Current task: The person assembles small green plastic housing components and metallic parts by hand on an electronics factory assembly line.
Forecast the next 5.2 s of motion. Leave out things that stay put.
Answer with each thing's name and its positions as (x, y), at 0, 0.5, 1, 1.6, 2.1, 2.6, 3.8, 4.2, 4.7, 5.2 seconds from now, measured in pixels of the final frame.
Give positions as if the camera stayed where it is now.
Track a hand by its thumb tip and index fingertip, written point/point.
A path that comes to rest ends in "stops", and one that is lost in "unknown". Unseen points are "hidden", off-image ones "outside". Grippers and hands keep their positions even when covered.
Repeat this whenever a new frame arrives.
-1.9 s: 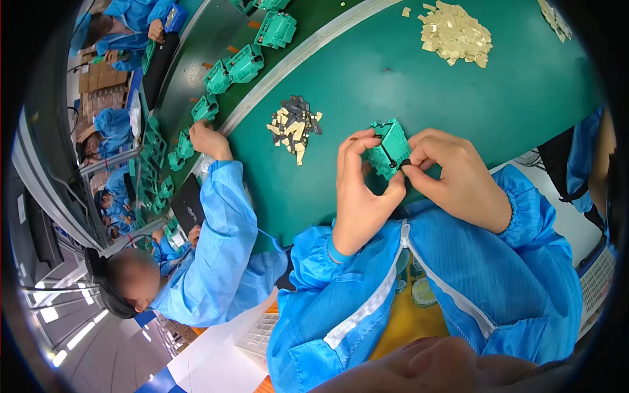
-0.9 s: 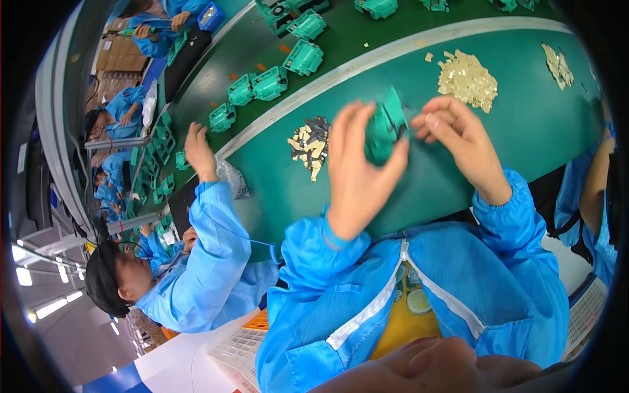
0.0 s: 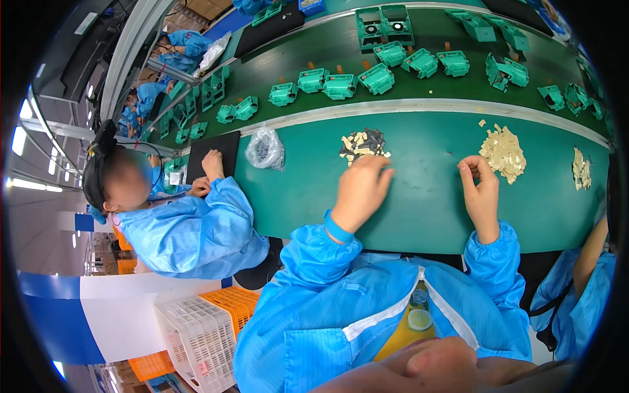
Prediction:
black adhesive strip: hidden (359, 160) (396, 150) (494, 147) (502, 151) (506, 155) (512, 159) (515, 159) (506, 151) (488, 145)
beige backing paper scrap: hidden hidden hidden hidden hidden hidden hidden (517, 159) (528, 148) hidden
left hand: (392, 174)/(387, 165) (369, 164)/(360, 160) (393, 158)/(391, 156) (492, 143)/(490, 138) (497, 154)/(497, 149) (498, 150)/(497, 146) (507, 161)/(509, 158) (507, 161)/(509, 158) (495, 158)/(500, 153) (475, 155)/(481, 147)
right hand: (462, 164)/(464, 164) (464, 166)/(465, 165) (458, 173)/(459, 168) (492, 154)/(490, 151) (505, 159)/(503, 156) (513, 160)/(511, 159) (516, 162)/(516, 157) (520, 163)/(521, 161) (532, 145)/(533, 153) (494, 107)/(495, 117)

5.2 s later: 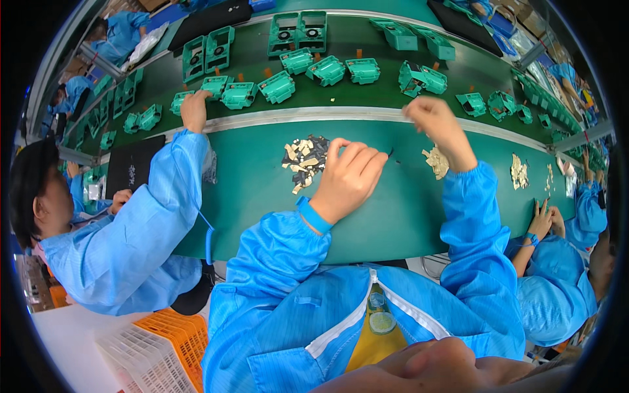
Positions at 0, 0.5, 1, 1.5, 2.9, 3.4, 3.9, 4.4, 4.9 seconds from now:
green plastic housing: (411, 79) (411, 79) (405, 89) (391, 190) (390, 209) (390, 210) (389, 211) (382, 215) (377, 216)
black adhesive strip: (390, 153) (379, 137) (400, 139) (420, 142) (413, 219) (413, 220) (409, 218) (401, 222) (399, 224)
left hand: (376, 163)/(381, 155) (368, 150)/(370, 141) (366, 144)/(367, 134) (389, 190)/(400, 159) (392, 223)/(398, 196) (393, 226)/(397, 198) (392, 226)/(398, 195) (388, 235)/(390, 194) (383, 238)/(385, 196)
right hand: (401, 114)/(402, 124) (374, 131)/(387, 140) (412, 86)/(424, 59) (421, 158)/(416, 140) (406, 222)/(411, 221) (404, 223)/(411, 222) (407, 221)/(410, 222) (407, 224)/(404, 221) (403, 225)/(406, 227)

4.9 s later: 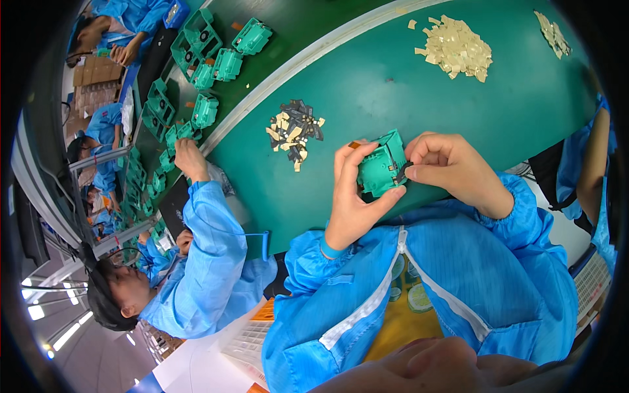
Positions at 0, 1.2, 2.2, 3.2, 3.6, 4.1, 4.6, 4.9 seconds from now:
green plastic housing: (381, 164) (385, 161) (384, 163) (385, 162) (384, 162) (383, 161) (340, 82) (258, 51)
black adhesive strip: (404, 171) (398, 179) (394, 178) (393, 176) (390, 175) (388, 175) hidden hidden
left hand: (397, 190)/(375, 142) (386, 191)/(376, 147) (383, 190)/(374, 147) (382, 191)/(372, 142) (384, 189)/(371, 138) (386, 189)/(372, 137) (374, 176)/(340, 142) (358, 174)/(342, 153)
right hand: (409, 172)/(415, 172) (404, 184)/(412, 183) (401, 184)/(408, 185) (398, 182)/(408, 179) (394, 169)/(408, 151) (401, 155)/(403, 143) (371, 74)/(370, 51) (274, 37)/(285, 25)

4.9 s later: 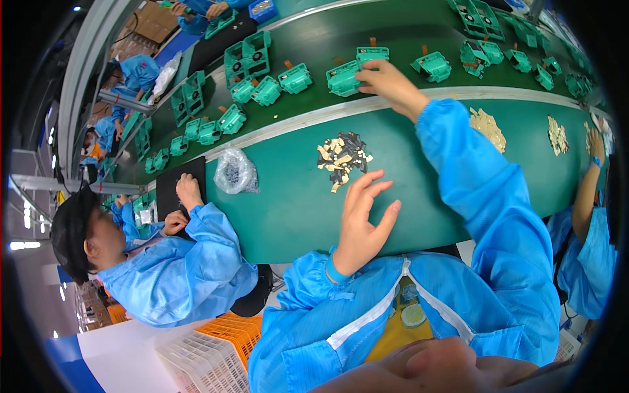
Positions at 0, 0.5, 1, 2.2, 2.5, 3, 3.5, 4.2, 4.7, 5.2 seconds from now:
black adhesive strip: hidden hidden hidden hidden (372, 144) (483, 127) (486, 126) (496, 125) (490, 120) (491, 128)
left hand: (395, 206)/(391, 184) (353, 166)/(348, 158) (347, 157)/(341, 158) (343, 163)/(350, 154) (364, 153)/(371, 134) (478, 127)/(474, 116) (484, 127)/(482, 122) (479, 127)/(476, 124) (488, 124)/(484, 121) (489, 132)/(486, 127)
right hand: (360, 74)/(367, 69) (398, 117)/(401, 116) (441, 143)/(442, 141) (449, 154)/(449, 154) (449, 155)/(449, 153) (488, 126)/(483, 126) (487, 127)/(485, 126) (503, 125)/(499, 126) (495, 124)/(498, 120) (493, 132)/(494, 129)

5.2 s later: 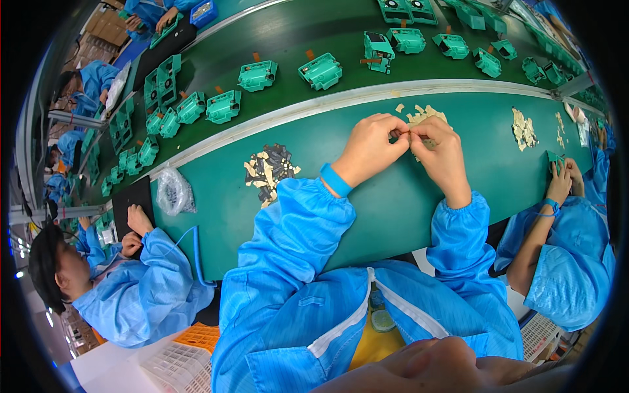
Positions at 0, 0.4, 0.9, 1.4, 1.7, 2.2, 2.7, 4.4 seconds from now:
green plastic housing: (377, 52) (377, 52) (377, 52) (374, 53) (366, 80) (361, 204) (356, 210) (361, 210)
black adhesive strip: (409, 132) (411, 129) (405, 130) (405, 137) (405, 141) (406, 147) (400, 207) (392, 211)
beige backing paper scrap: (413, 132) (431, 127) hidden hidden hidden hidden hidden hidden
left hand: (405, 137)/(403, 131) (408, 137)/(405, 130) (391, 141)/(396, 134) (359, 159)/(356, 143) (339, 155)/(333, 139) (377, 227)/(391, 192) (374, 222)/(376, 195) (372, 223)/(374, 197)
right hand: (412, 136)/(413, 133) (429, 129)/(431, 129) (414, 120)/(418, 132) (367, 45)/(390, 20) (383, 67)/(395, 47) (405, 159)/(402, 151) (395, 213)/(398, 215) (387, 217)/(395, 219)

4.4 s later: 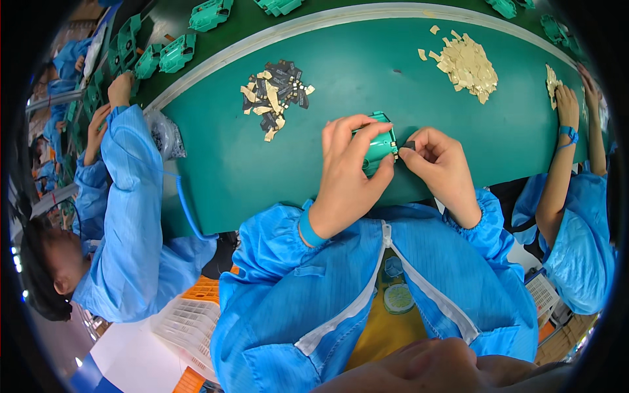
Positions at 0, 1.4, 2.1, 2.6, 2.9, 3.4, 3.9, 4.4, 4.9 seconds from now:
green plastic housing: (376, 143) (370, 144) (368, 151) (369, 151) (368, 153) (366, 153) (364, 154) (373, 156) (331, 49)
black adhesive strip: (408, 146) (393, 157) (390, 164) (380, 171) (376, 172) (374, 174) (373, 172) (377, 175) hidden
left hand: (385, 159)/(389, 128) (381, 172)/(376, 133) (375, 178)/(366, 139) (368, 187)/(358, 144) (364, 186)/(357, 146) (357, 188)/(353, 150) (357, 185)/(352, 151) (364, 185)/(356, 150) (352, 160)/(322, 118)
right hand: (402, 152)/(411, 155) (403, 153)/(409, 153) (396, 165)/(397, 162) (389, 172)/(390, 172) (385, 177)/(388, 175) (384, 178)/(389, 180) (382, 176)/(393, 180) (385, 167)/(390, 145) (353, 46)/(358, 29)

